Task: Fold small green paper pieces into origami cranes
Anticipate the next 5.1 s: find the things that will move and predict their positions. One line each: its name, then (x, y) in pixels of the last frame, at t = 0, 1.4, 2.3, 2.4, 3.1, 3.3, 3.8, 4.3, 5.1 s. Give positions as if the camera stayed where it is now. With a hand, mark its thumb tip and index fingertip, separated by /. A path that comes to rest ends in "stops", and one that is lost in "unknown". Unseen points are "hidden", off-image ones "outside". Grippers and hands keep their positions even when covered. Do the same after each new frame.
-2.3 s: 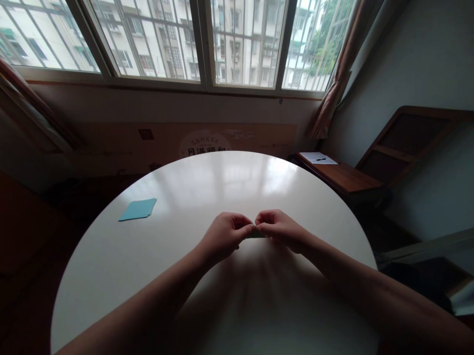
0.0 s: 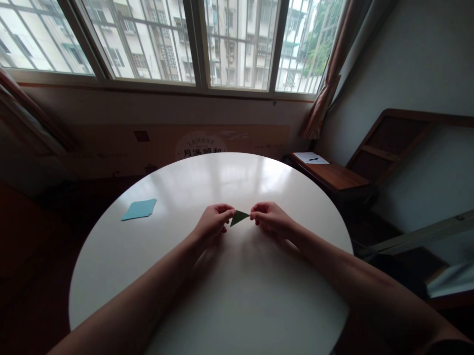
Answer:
folded green paper: (238, 217) (232, 205) (240, 207) (240, 205) (240, 208) (240, 208) (235, 211) (236, 203) (240, 202)
left hand: (238, 211)/(237, 215) (231, 199)/(231, 205) (241, 207)/(240, 214) (239, 203)/(236, 213) (240, 210)/(236, 217) (240, 210)/(236, 216) (237, 213)/(237, 203) (235, 205)/(229, 204) (240, 210)/(242, 205)
right hand: (250, 216)/(251, 218) (249, 197)/(246, 197) (239, 207)/(237, 211) (241, 205)/(239, 209) (243, 210)/(239, 202) (243, 209)/(243, 206) (240, 212)/(240, 211) (241, 208)/(241, 204) (244, 205)/(245, 202)

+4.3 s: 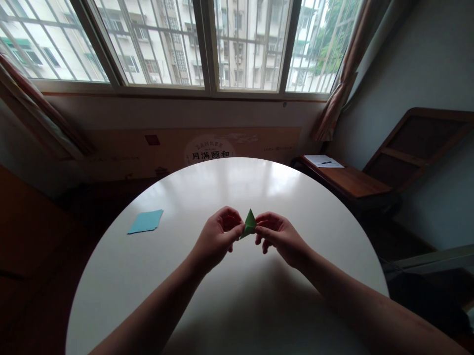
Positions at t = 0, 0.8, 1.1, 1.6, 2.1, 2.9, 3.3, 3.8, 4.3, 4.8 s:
folded green paper: (249, 224) (253, 223) (251, 224) (253, 227) (256, 225) (254, 229) (251, 228) (259, 227) stops
left hand: (248, 227)/(241, 224) (253, 233)/(256, 226) (247, 227)/(252, 228) (249, 233)/(257, 229) (254, 237)/(262, 227) (253, 227)/(252, 220) (253, 223)/(253, 226) (257, 231)/(257, 226) (255, 226)/(254, 227) (254, 226)/(253, 226)
right hand: (255, 230)/(254, 224) (259, 227)/(259, 222) (258, 227)/(253, 222) (264, 226)/(258, 221) (263, 227)/(260, 219) (261, 228)/(257, 223) (253, 235)/(250, 224) (261, 227)/(257, 224) (256, 238)/(255, 230) (263, 232)/(257, 221)

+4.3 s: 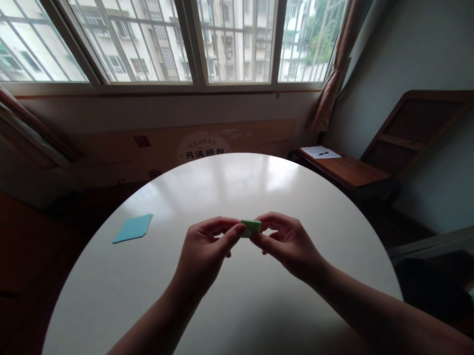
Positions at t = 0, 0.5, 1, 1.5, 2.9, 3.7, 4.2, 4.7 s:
folded green paper: (250, 228) (250, 228) (256, 228) (257, 237) (253, 244) (255, 245) (254, 248) (254, 252)
left hand: (248, 227)/(247, 227) (247, 226)/(246, 227) (257, 235)/(256, 234) (248, 237)/(249, 228) (248, 237)/(251, 243) (254, 242)/(257, 242) (253, 243)/(256, 248) (255, 245)/(261, 245)
right hand: (250, 241)/(249, 231) (257, 233)/(251, 221) (262, 231)/(262, 225) (261, 235)/(258, 231) (262, 244)/(259, 233) (263, 244)/(258, 242) (258, 247)/(256, 239) (259, 251)/(255, 244)

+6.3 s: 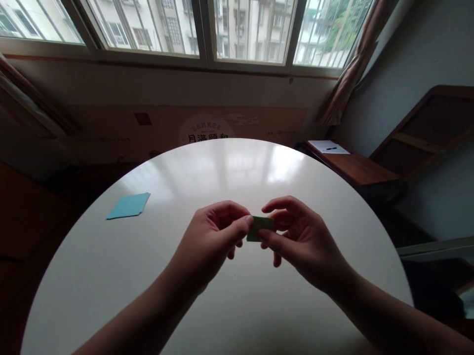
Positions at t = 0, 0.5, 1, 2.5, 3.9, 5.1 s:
folded green paper: (259, 228) (265, 222) (263, 214) (267, 226) (266, 230) (261, 212)
left hand: (256, 219)/(254, 227) (262, 226)/(260, 228) (262, 216)/(260, 224) (265, 227)/(263, 224) (262, 235)/(260, 241) (265, 223)/(259, 229)
right hand: (257, 239)/(261, 214) (264, 227)/(270, 199) (267, 222)/(264, 219) (268, 232)/(265, 232) (268, 219)/(271, 226) (260, 218)/(259, 224)

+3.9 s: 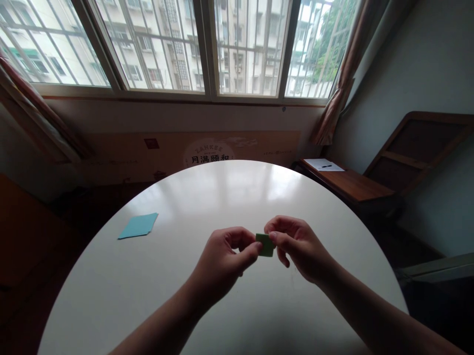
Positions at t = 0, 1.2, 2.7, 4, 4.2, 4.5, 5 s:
folded green paper: (265, 245) (260, 229) (267, 260) (261, 235) (260, 239) stops
left hand: (262, 248)/(260, 255) (264, 237)/(259, 244) (265, 249)/(265, 256) (256, 233)/(254, 227) (265, 240)/(266, 241) (262, 236)/(263, 241) (258, 243)/(260, 234)
right hand: (266, 234)/(269, 241) (260, 234)/(259, 239) (264, 255)/(268, 256) (261, 245)/(264, 238) (262, 246)/(262, 242) (266, 238)/(265, 246) (266, 239)/(265, 247)

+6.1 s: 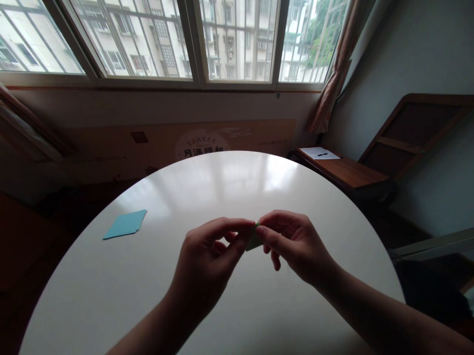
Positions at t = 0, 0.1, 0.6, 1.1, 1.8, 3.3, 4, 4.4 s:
folded green paper: (253, 238) (253, 238) (252, 236) (251, 237) (241, 227) (246, 246) (247, 253) (249, 260)
left hand: (252, 238)/(257, 230) (252, 238)/(257, 229) (245, 222)/(248, 223) (250, 230)/(247, 237) (239, 219)/(238, 231) (247, 239)/(244, 247) (251, 245)/(248, 249) (248, 252)/(244, 258)
right hand: (254, 239)/(254, 235) (254, 239)/(255, 234) (256, 228)/(259, 235) (254, 228)/(256, 233) (250, 232)/(252, 236) (250, 235)/(251, 238) (248, 244)/(250, 248) (251, 251)/(251, 254)

